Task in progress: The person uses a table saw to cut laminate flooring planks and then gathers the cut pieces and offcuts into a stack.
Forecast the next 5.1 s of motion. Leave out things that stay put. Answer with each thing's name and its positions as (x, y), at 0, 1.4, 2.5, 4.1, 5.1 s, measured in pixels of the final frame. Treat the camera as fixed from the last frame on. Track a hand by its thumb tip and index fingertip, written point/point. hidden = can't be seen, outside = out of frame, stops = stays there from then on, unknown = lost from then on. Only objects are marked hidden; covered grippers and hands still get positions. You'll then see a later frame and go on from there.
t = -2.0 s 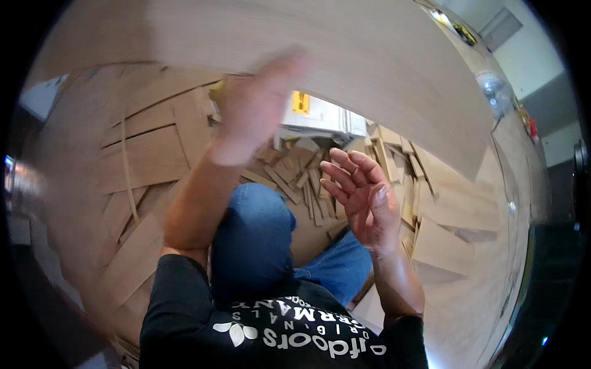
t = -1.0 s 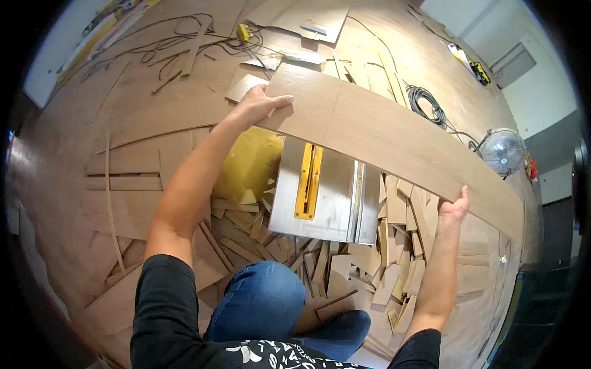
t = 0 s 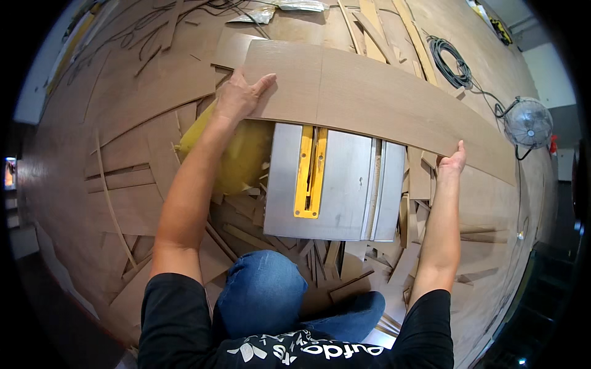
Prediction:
long laminate plank: (388, 103) (339, 126) (299, 157) (250, 206) (250, 219)
left hand: (274, 78)/(245, 72) (221, 115)/(202, 108) (186, 151)/(174, 140) (157, 199)/(150, 187) (156, 215)/(149, 200)
right hand: (462, 140)/(453, 135) (434, 158)/(426, 154) (406, 182)/(399, 176) (357, 224)/(353, 216) (360, 235)/(356, 225)

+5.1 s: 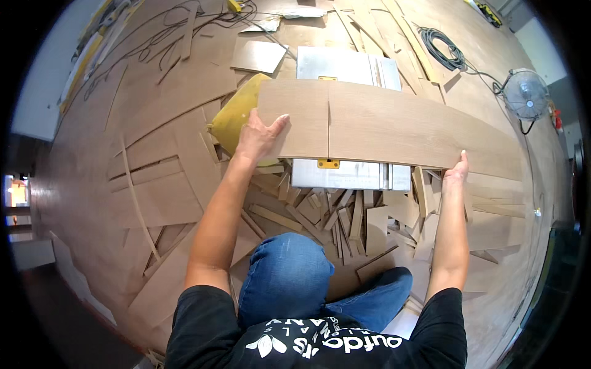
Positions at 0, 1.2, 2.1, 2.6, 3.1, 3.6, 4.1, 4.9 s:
long laminate plank: (392, 127) (385, 133) (388, 138) (437, 132) (461, 131) (457, 171) (439, 153) (428, 145)
short square laminate offcut: hidden hidden hidden (274, 90) (268, 123) (266, 166) (273, 214) (274, 207)
left hand: (288, 118)/(264, 114) (288, 127)/(264, 125) (290, 132)/(264, 130) (264, 88)/(247, 92) (249, 128)/(244, 131) (245, 175)/(245, 176) (259, 228)/(252, 228) (336, 172)/(343, 188)
right hand: (465, 149)/(456, 146) (466, 158)/(459, 155) (469, 161)/(461, 159) (478, 145)/(472, 146) (501, 152)/(494, 149) (492, 194)/(484, 188) (479, 175)/(470, 172) (470, 168)/(460, 165)

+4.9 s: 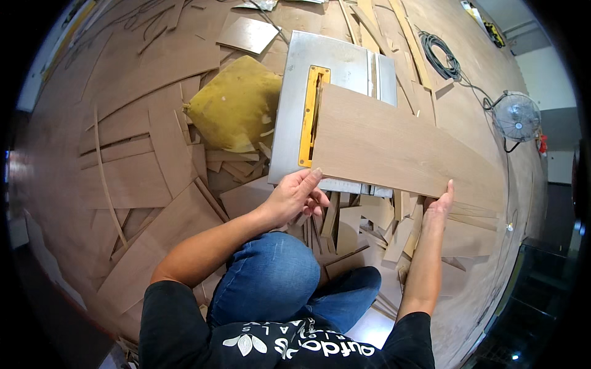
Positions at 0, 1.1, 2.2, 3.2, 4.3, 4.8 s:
long laminate plank: (416, 152) (414, 155) (412, 199) (408, 236) (411, 245) (411, 245)
short square laminate offcut: (248, 197) (248, 197) (248, 197) (252, 209) stops
left hand: (318, 172)/(323, 189) (318, 170)/(320, 187) (295, 211)/(296, 226) (233, 214)/(231, 212) (238, 207)/(235, 201) (240, 210)/(236, 205)
right hand: (453, 179)/(442, 174) (449, 178)/(440, 174) (451, 216)/(440, 210) (412, 250)/(403, 258) (369, 45)/(375, 55) (363, 50)/(373, 61)

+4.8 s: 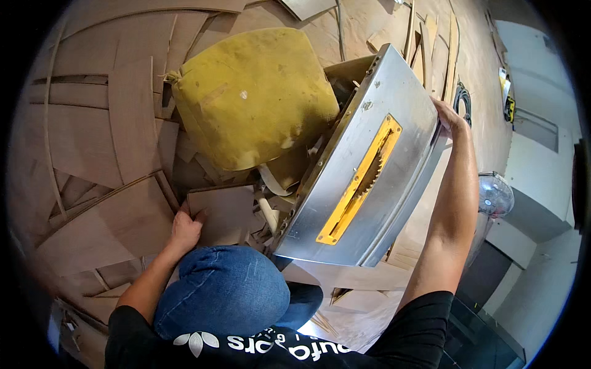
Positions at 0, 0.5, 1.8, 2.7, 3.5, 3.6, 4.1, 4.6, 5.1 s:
long laminate plank: (360, 277) (360, 277) (360, 277) (360, 277) (350, 268) (350, 272) (346, 302) (343, 353) (342, 355)
short square laminate offcut: (222, 215) (222, 216) (358, 339) (272, 347) hidden hidden hidden hidden hidden
left hand: (205, 213)/(200, 200) (204, 218)/(199, 205) (369, 320)/(384, 286) (263, 316)/(272, 304) (187, 260)/(192, 256) (195, 268)/(202, 261) (295, 322)/(304, 296) (319, 342)/(332, 326) (321, 348)/(330, 331)
right hand: (424, 93)/(420, 104) (430, 86)/(427, 90) (330, 346)/(328, 335) (271, 341)/(270, 340) (348, 267)/(342, 259) (349, 270)/(344, 262) (356, 302)/(352, 291) (350, 311)/(345, 299) (349, 312)/(345, 300)

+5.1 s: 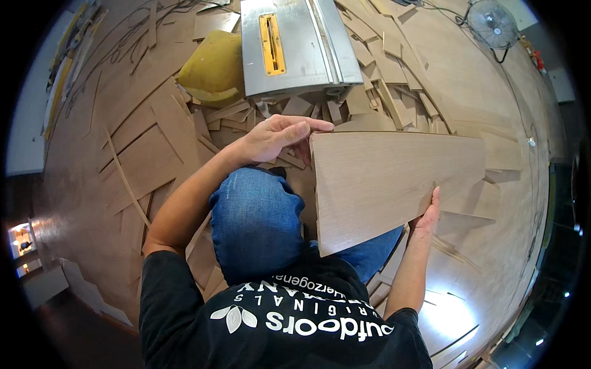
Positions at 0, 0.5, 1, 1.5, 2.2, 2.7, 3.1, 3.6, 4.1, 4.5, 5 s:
long laminate plank: (404, 180) (399, 160) (392, 132) (394, 87) (375, 43) (366, 40) (366, 40) (367, 43) (372, 52) (457, 141) (430, 225)
left hand: (309, 132)/(330, 129) (322, 177)/(327, 147) (310, 117)/(319, 129) (295, 111)/(303, 118) (287, 70)/(300, 77) (288, 70)/(301, 78) (290, 71)/(302, 82) (290, 74)/(302, 85) (295, 87)/(306, 98) (290, 88)/(300, 86) (266, 121)/(270, 128)
right hand: (438, 188)/(425, 179) (435, 175)/(421, 166) (453, 159)/(442, 152) (463, 124)/(452, 119) (457, 69)/(446, 69) (450, 69)/(441, 70) (450, 68)/(440, 69) (451, 70)/(441, 72) (452, 80)/(442, 81) (480, 161)/(470, 158) (458, 259)/(451, 251)

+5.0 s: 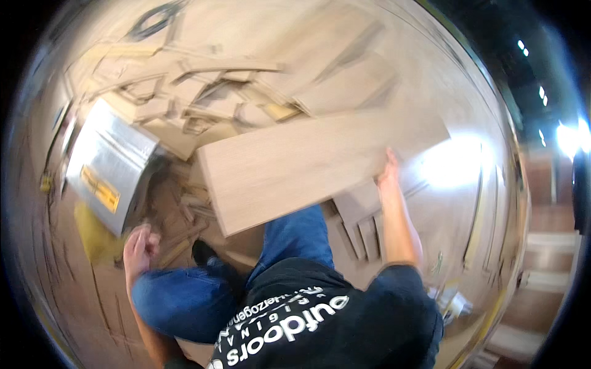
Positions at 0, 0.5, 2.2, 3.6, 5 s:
long laminate plank: (332, 155) (347, 140) (312, 107) (308, 114) (308, 114)
long laminate plank: (164, 323) (164, 323) (164, 323) (175, 331) (110, 93)
left hand: (142, 231)/(151, 229) (146, 240)/(149, 230) (186, 292)/(186, 287) outside/(222, 364) (65, 186)/(67, 196)
right hand: (391, 147)/(382, 146) (406, 137)/(393, 133) (349, 112)/(353, 115) (157, 282)/(154, 276) (177, 15)/(175, 20)

